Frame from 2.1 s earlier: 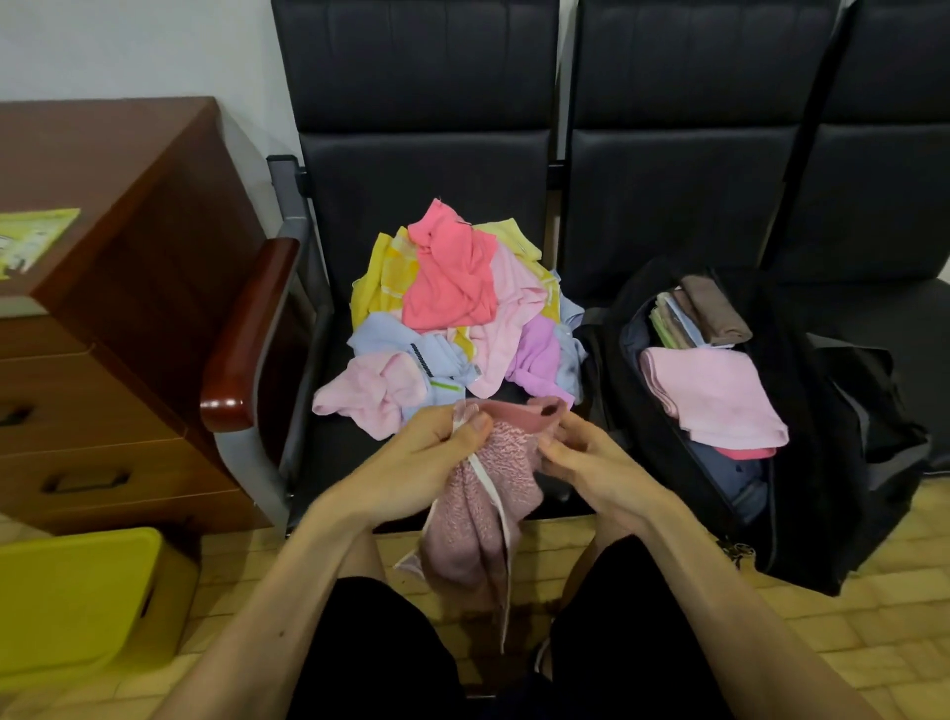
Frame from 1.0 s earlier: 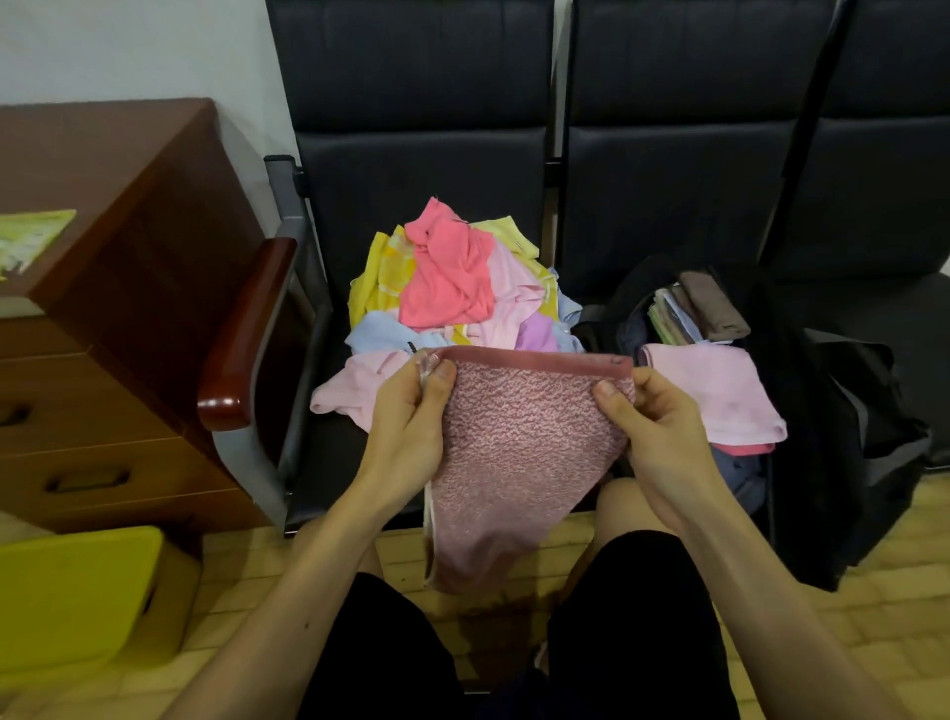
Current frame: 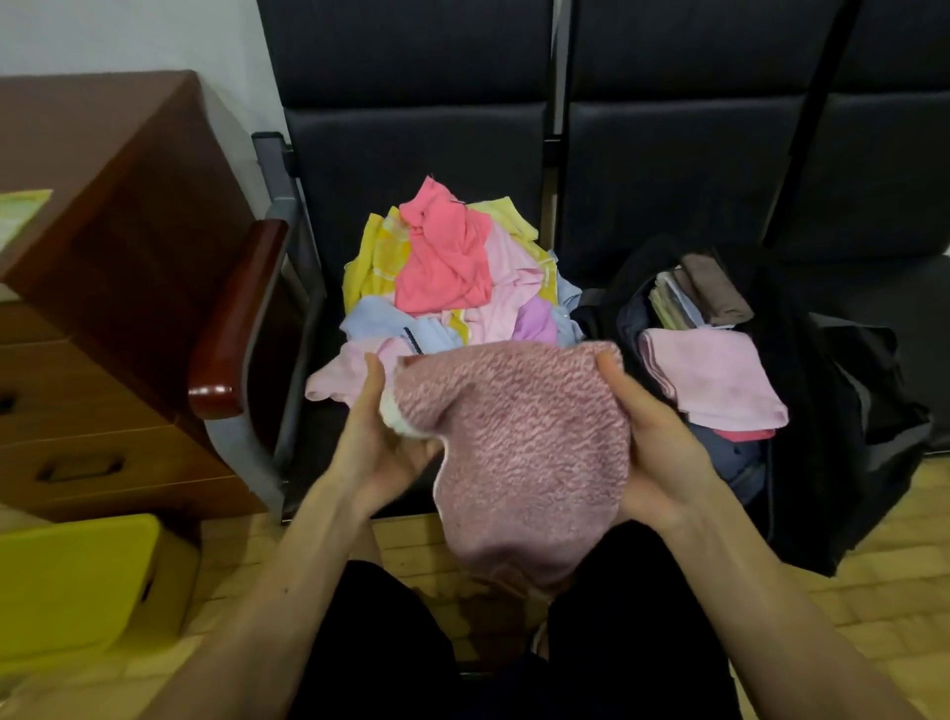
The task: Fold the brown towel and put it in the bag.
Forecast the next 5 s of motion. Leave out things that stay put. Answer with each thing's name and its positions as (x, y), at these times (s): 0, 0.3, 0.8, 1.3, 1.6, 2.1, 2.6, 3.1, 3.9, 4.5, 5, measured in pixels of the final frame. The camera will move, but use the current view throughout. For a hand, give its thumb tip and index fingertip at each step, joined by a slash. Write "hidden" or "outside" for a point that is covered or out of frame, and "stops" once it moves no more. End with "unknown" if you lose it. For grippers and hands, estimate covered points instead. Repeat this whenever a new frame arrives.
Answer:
brown leaf-patterned towel: (522, 453) (532, 454) (501, 462) (488, 449) (483, 439) (498, 422) (522, 443) (532, 445) (555, 525) (533, 479) (572, 442)
left hand: (383, 352)/(452, 368) (427, 407)/(520, 436) (461, 409)/(481, 414) (445, 431)/(433, 378) (428, 350)/(405, 311) (430, 328)/(419, 274) (446, 326)/(434, 343) (473, 327)/(472, 348) (408, 350)/(498, 377) (512, 444)/(502, 434) (543, 416)/(550, 384)
right hand: (587, 348)/(529, 362) (604, 322)/(537, 326) (530, 400)/(516, 425) (524, 411)/(535, 363) (540, 355)/(592, 312) (562, 360)/(565, 285) (589, 351)/(621, 351) (613, 384)/(626, 368) (586, 473)/(565, 420) (596, 415)/(626, 397) (637, 441)/(652, 418)

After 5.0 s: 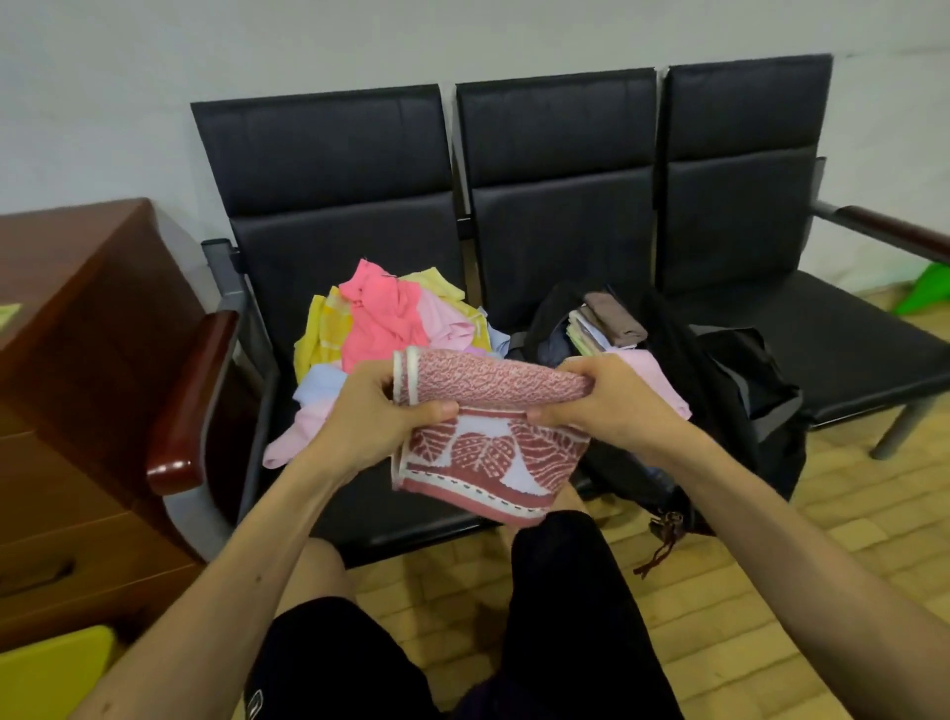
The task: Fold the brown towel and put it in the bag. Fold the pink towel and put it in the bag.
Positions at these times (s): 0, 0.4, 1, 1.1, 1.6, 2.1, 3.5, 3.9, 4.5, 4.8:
brown leaf-patterned towel: (487, 434) (579, 416) (672, 428) (672, 424) (654, 383) (642, 401) (685, 383) stops
black duffel bag: (671, 408) (671, 408) (671, 408) (671, 408) (671, 408) (664, 411) (657, 374) stops
left hand: (452, 408)/(453, 383) (547, 350)/(549, 333) (658, 440)/(632, 374) (663, 434)/(631, 373) (652, 384)/(630, 344) (629, 405)/(621, 370) (615, 362)/(619, 356) (444, 387)/(445, 391) (396, 308)/(393, 313) (401, 321)/(411, 325)
right hand: (528, 417)/(539, 399) (644, 383)/(620, 361) (706, 407)/(695, 397) (704, 399)/(697, 389) (669, 363)/(667, 365) (764, 309)/(802, 297) (640, 366)/(636, 363) (477, 385)/(474, 381) (403, 331)/(396, 332) (406, 330)/(414, 337)

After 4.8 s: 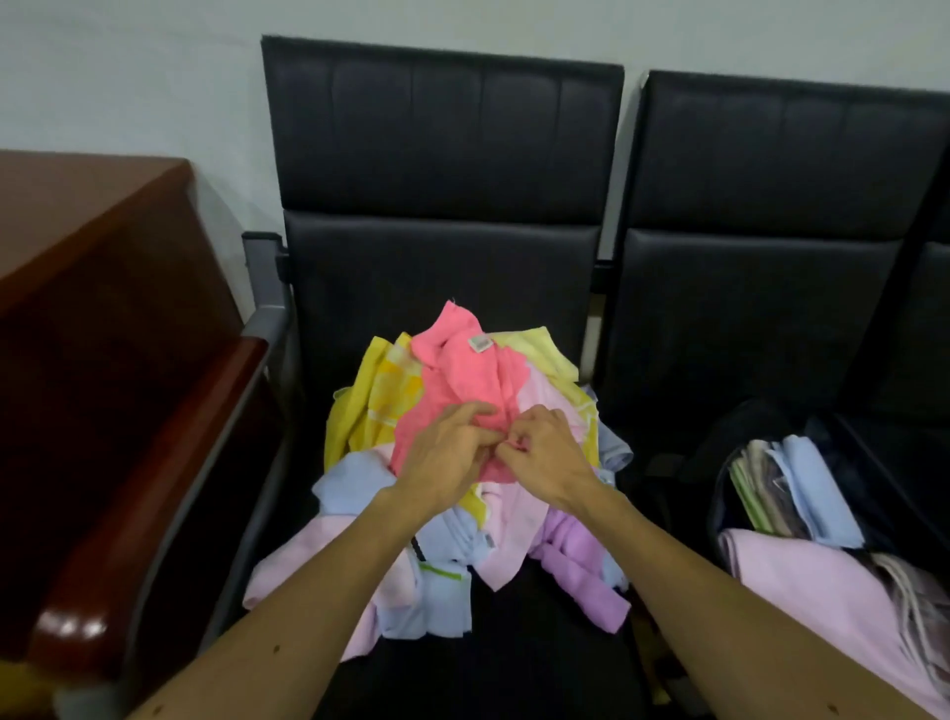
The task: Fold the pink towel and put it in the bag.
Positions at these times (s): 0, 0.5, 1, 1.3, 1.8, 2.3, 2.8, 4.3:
coral pink towel: (460, 386) (539, 366) hidden hidden hidden hidden outside outside

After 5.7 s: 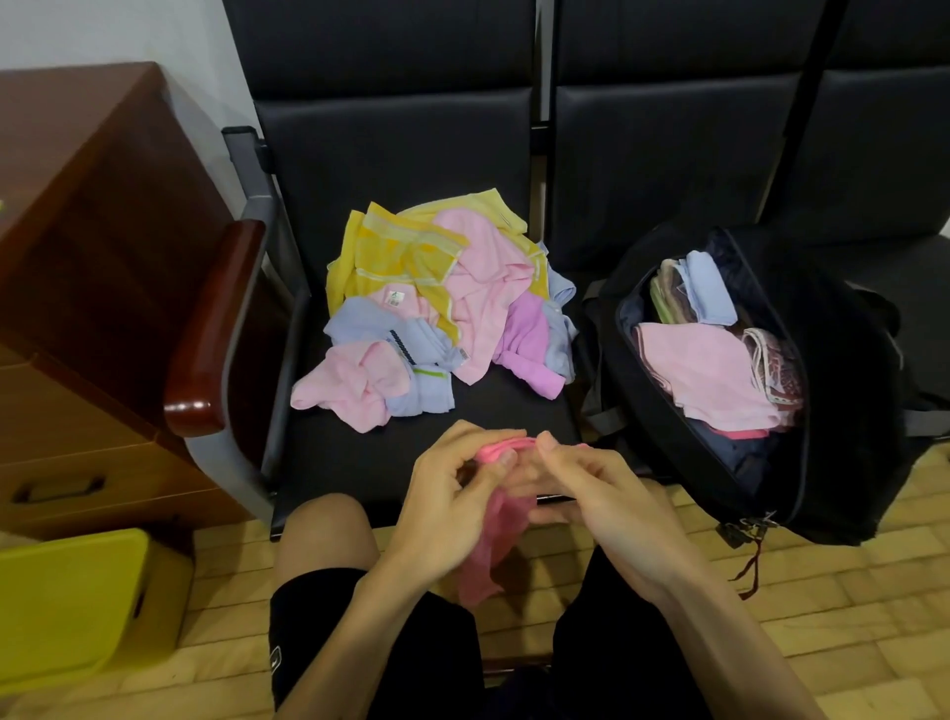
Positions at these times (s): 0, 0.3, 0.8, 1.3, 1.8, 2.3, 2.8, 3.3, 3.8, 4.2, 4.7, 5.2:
coral pink towel: (497, 520) (500, 490) (446, 488) (492, 462) (481, 476) (509, 498) (538, 459) (508, 475) (481, 495) (512, 541) (506, 421) (512, 429)
left hand: (508, 449)/(530, 432) (489, 396)/(514, 405) (429, 379)/(461, 402) (405, 357)/(421, 397) (443, 361)/(476, 366) (413, 426)/(430, 422) (475, 527)/(504, 493) (454, 427)/(494, 435) (459, 458)/(448, 401) (432, 442)/(452, 444) (435, 355)/(437, 266) (426, 293)/(406, 240)
right hand: (532, 438)/(493, 463) (536, 467)/(574, 407) (456, 448)/(451, 447) (548, 362)/(568, 419) (521, 527)/(490, 510) (535, 421)/(499, 423) (610, 335)/(581, 345) (623, 361)/(549, 377) (517, 480)/(494, 468) (546, 432)/(540, 436) (588, 306)/(586, 290) (586, 318)/(638, 282)

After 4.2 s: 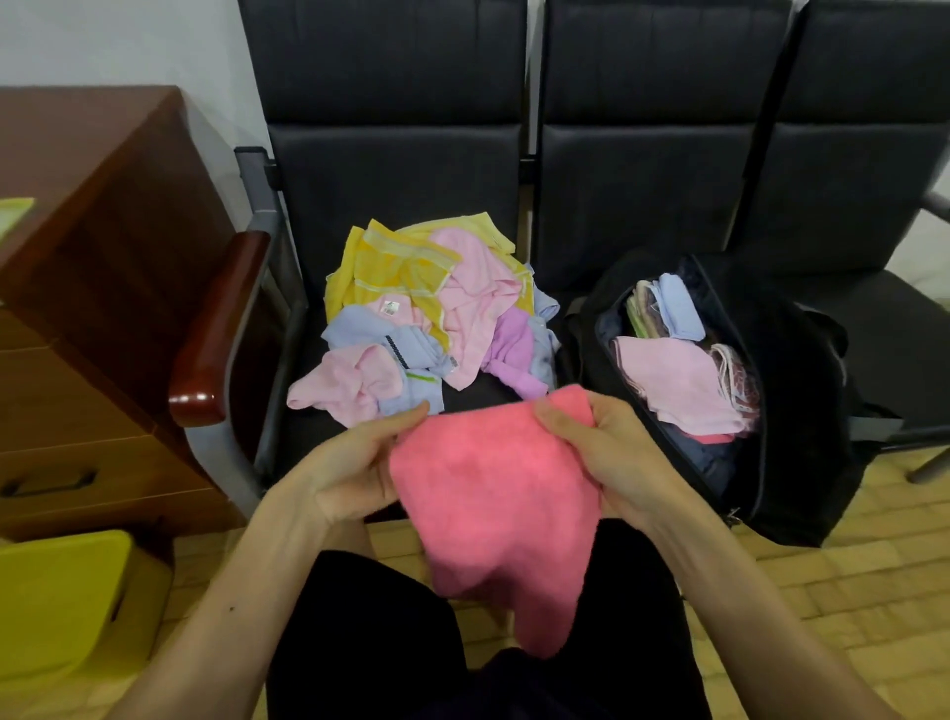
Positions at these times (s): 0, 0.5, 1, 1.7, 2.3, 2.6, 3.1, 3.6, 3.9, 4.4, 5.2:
coral pink towel: (500, 505) (497, 384) (501, 402) (510, 420) (527, 438) (556, 457) (559, 533) (541, 536) (503, 523) (508, 482) (535, 485)
left hand: (430, 415)/(448, 421) (440, 324)/(443, 254) (430, 282)/(413, 239) (455, 341)/(443, 322) (472, 342)/(459, 352) (500, 261)/(480, 272) (434, 388)/(526, 418) (504, 483)/(514, 476) (476, 449)/(472, 462) (465, 438)/(435, 416) (497, 469)/(497, 418)
right hand: (531, 408)/(526, 412) (568, 287)/(566, 275) (567, 304)/(610, 274) (609, 342)/(595, 329) (630, 369)/(630, 363) (588, 473)/(575, 424) (574, 459)/(553, 438) (579, 444)/(564, 433) (556, 480)/(552, 475) (553, 482)/(557, 426) (578, 464)/(573, 426)

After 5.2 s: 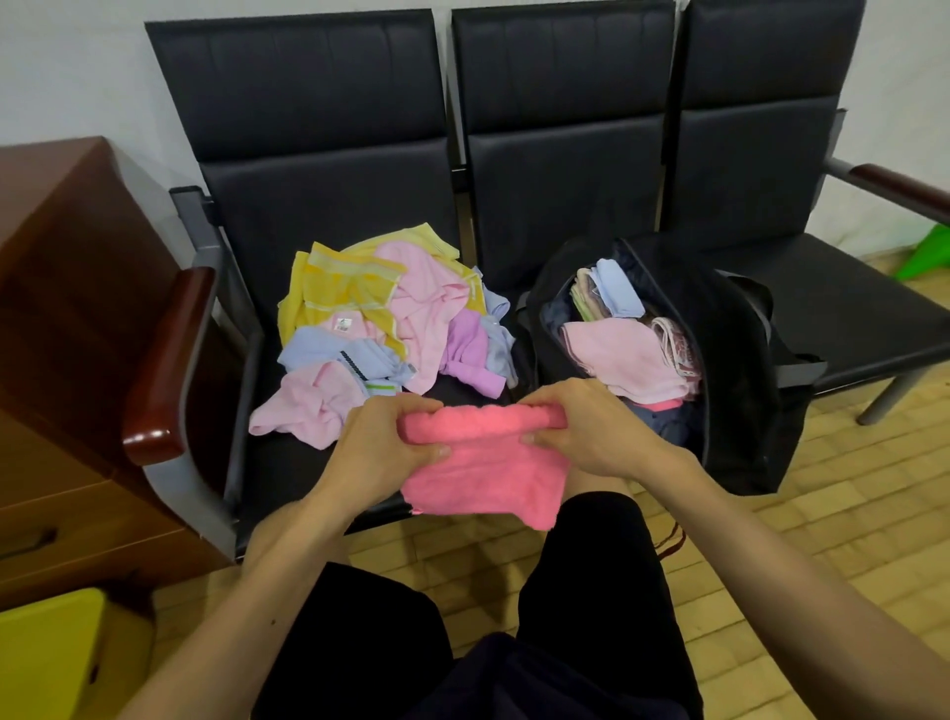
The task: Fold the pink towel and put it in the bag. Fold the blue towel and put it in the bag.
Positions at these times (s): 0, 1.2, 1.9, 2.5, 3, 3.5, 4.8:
coral pink towel: (485, 463) (584, 473) (637, 337) (625, 346) (615, 346) stops
light blue striped towel: (349, 361) (349, 361) (349, 361) (349, 361) (349, 361) (355, 375) (337, 246)
left hand: (445, 451)/(441, 404) (560, 458)/(573, 474) (622, 342)/(607, 323) (605, 352)/(595, 343) (412, 382)/(412, 384) (388, 420)/(388, 417) outside
right hand: (519, 435)/(512, 402) (598, 447)/(594, 427) (650, 321)/(652, 310) (636, 345)/(665, 328) (440, 379)/(437, 375) (391, 416)/(397, 415) (303, 49)/(316, 36)

